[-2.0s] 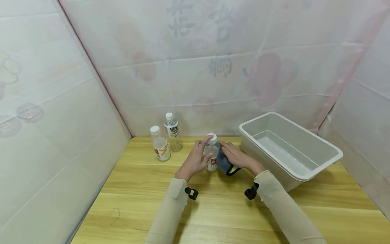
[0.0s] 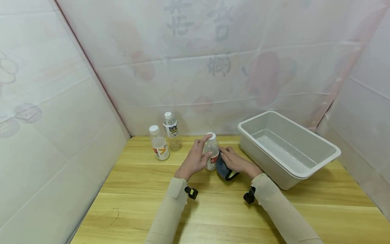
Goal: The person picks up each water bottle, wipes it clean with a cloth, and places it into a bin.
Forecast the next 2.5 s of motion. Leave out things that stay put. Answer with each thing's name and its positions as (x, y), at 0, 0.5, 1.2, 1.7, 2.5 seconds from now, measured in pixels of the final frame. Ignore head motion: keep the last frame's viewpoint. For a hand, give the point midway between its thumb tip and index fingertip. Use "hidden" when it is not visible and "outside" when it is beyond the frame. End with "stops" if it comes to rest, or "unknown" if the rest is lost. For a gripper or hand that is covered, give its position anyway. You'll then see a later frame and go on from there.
clear plastic bottle with red label and white cap: (211, 152) (212, 152) (208, 152) (207, 147) (214, 138)
left hand: (217, 145) (218, 145) (215, 144) (213, 139) (221, 131)
right hand: (225, 150) (225, 152) (223, 152) (224, 148) (243, 142)

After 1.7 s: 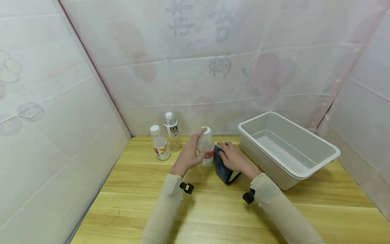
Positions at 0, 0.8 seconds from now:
clear plastic bottle with red label and white cap: (207, 147) (214, 138)
left hand: (213, 139) (222, 131)
right hand: (225, 148) (243, 142)

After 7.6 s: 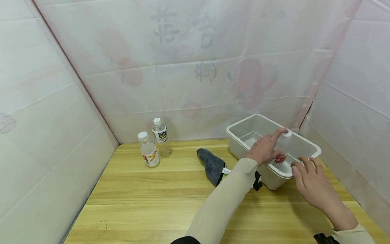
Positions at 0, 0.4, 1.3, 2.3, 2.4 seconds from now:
left hand: (294, 142) (293, 146) (292, 144) (285, 133) (282, 131)
right hand: (302, 167) (302, 167) (302, 167) (302, 159) (302, 157)

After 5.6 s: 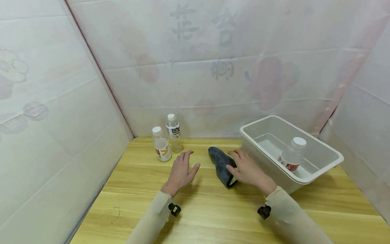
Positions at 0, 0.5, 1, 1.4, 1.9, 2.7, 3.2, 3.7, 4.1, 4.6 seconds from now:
left hand: (201, 158) (199, 160) (196, 162) (192, 158) (182, 152) (172, 147) (165, 139) (162, 133) (164, 133) (166, 133)
right hand: (234, 160) (228, 164) (226, 166) (227, 164) (227, 163) (227, 163) (227, 163) (227, 162) (228, 160) (228, 159)

